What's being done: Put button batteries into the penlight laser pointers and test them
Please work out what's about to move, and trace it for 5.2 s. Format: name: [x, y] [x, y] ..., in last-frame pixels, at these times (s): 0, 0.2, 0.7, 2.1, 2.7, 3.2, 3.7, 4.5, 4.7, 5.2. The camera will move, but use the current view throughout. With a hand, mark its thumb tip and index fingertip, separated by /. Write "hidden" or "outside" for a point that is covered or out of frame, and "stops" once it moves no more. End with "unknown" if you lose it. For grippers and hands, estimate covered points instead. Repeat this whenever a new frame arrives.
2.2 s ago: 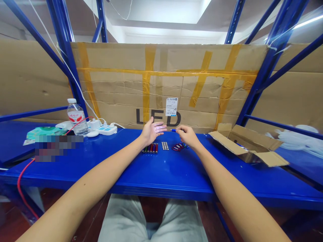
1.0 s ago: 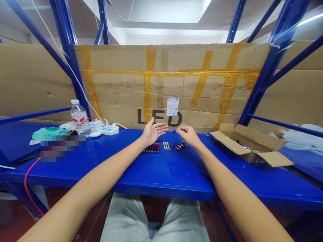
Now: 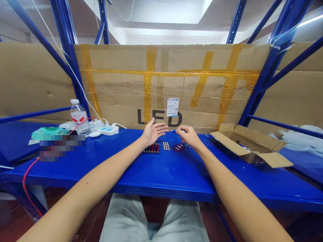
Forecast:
blue penlight laser pointer: [175, 131] [174, 131] [170, 133] [164, 139] [165, 140] [165, 140] stops
red penlight laser pointer: [158, 148] [158, 148] [158, 148] [158, 148] [158, 148] [158, 148] [158, 148] [159, 149] [164, 157] [182, 160]
left hand: [154, 117]/[166, 123] [154, 117]/[167, 124] [169, 130]/[169, 129] [161, 139]/[164, 139] [160, 141]/[164, 139] [161, 141]/[165, 140] [160, 139]/[163, 137] [157, 141]/[159, 144] [160, 130]/[161, 133] [165, 145]/[168, 147]
right hand: [177, 131]/[177, 134] [176, 131]/[176, 134] [173, 130]/[177, 136] [170, 139]/[166, 139] [170, 140]/[166, 140] [170, 140]/[166, 140] [170, 138]/[166, 138] [164, 149]/[158, 154] [167, 154]/[164, 159] [184, 162]/[181, 160]

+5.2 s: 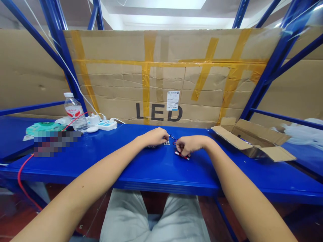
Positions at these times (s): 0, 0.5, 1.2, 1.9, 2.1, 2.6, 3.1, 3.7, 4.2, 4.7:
red penlight laser pointer: [182, 155] [181, 156] [176, 145] [175, 138] [176, 135] stops
silver button battery: hidden hidden [163, 142] [169, 132] [173, 132] hidden hidden hidden hidden hidden
silver button battery: hidden hidden hidden hidden hidden hidden hidden [164, 142] [171, 133] hidden
left hand: [165, 140]/[167, 142] [164, 141]/[165, 142] [160, 143]/[163, 144] [169, 134]/[171, 135] [172, 134]/[175, 135] [163, 139]/[167, 141] [162, 144]/[165, 146] [161, 143]/[162, 144] [171, 135]/[171, 135] [168, 134]/[170, 134]
right hand: [185, 157]/[182, 155] [183, 159]/[181, 156] [178, 147]/[177, 147] [176, 143]/[176, 144] [175, 139]/[175, 140] [178, 137]/[173, 137] [176, 138]/[173, 138] [175, 139]/[173, 139] [176, 140]/[174, 141] [177, 137]/[174, 138]

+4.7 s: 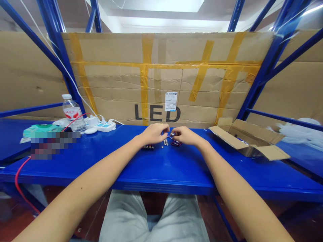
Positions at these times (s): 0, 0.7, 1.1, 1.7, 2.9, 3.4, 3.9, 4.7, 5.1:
red penlight laser pointer: [174, 134] [173, 135] [173, 135] [173, 133] [173, 129] [171, 128] stops
silver button battery: hidden [164, 144] [169, 131] hidden hidden hidden hidden hidden hidden
left hand: [166, 135]/[168, 134] [161, 147]/[162, 148] [167, 133]/[170, 134] [166, 130]/[169, 130] [160, 128]/[161, 128] [167, 128]/[168, 129] stops
right hand: [175, 138]/[172, 138] [175, 139]/[172, 140] [174, 139]/[173, 140] [171, 136]/[172, 139] [174, 132]/[170, 133] [171, 131]/[167, 128] [170, 128]/[170, 130] stops

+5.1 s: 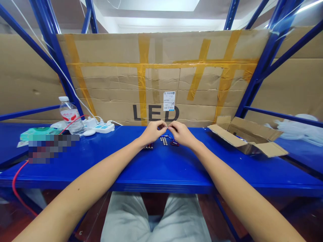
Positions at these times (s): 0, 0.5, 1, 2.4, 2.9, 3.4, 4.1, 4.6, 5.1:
left hand: [167, 128]/[167, 129] [167, 129]/[168, 131] [163, 124]/[162, 124] [168, 132]/[170, 132] [167, 132]/[164, 134] [163, 130]/[167, 126] [165, 130]/[165, 126] [162, 123]/[160, 127] [154, 113]/[162, 123]
right hand: [169, 128]/[169, 130] [170, 131]/[169, 131] [173, 123]/[169, 121] [167, 132]/[171, 133] [168, 132]/[169, 136] [170, 130]/[167, 134] [169, 132]/[168, 134] [172, 128]/[169, 132] [168, 129]/[168, 130]

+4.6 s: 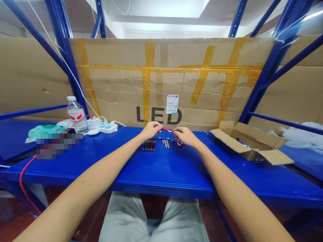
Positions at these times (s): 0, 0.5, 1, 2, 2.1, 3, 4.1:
left hand: [165, 125]/[162, 129] [157, 115]/[165, 125] [151, 114]/[165, 122] stops

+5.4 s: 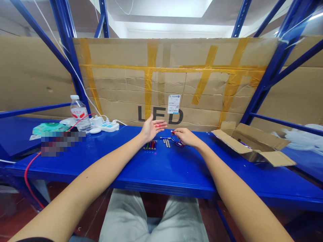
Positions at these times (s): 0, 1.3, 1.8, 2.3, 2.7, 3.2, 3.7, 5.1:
red penlight laser pointer: [174, 132] [167, 130] [167, 134] [165, 136] stops
left hand: [152, 114]/[165, 120] [164, 129]/[164, 129] [162, 134]/[163, 134] [161, 136]/[163, 136] [163, 138]/[164, 137] [163, 137]/[164, 137] [162, 137]/[164, 137] [156, 137]/[156, 138]
right hand: [175, 133]/[173, 137] [173, 132]/[169, 130] [172, 135]/[169, 135] [174, 135]/[168, 136] [169, 136]/[168, 138] [173, 138]/[169, 134] [175, 137]/[170, 136] [174, 135]/[168, 133]

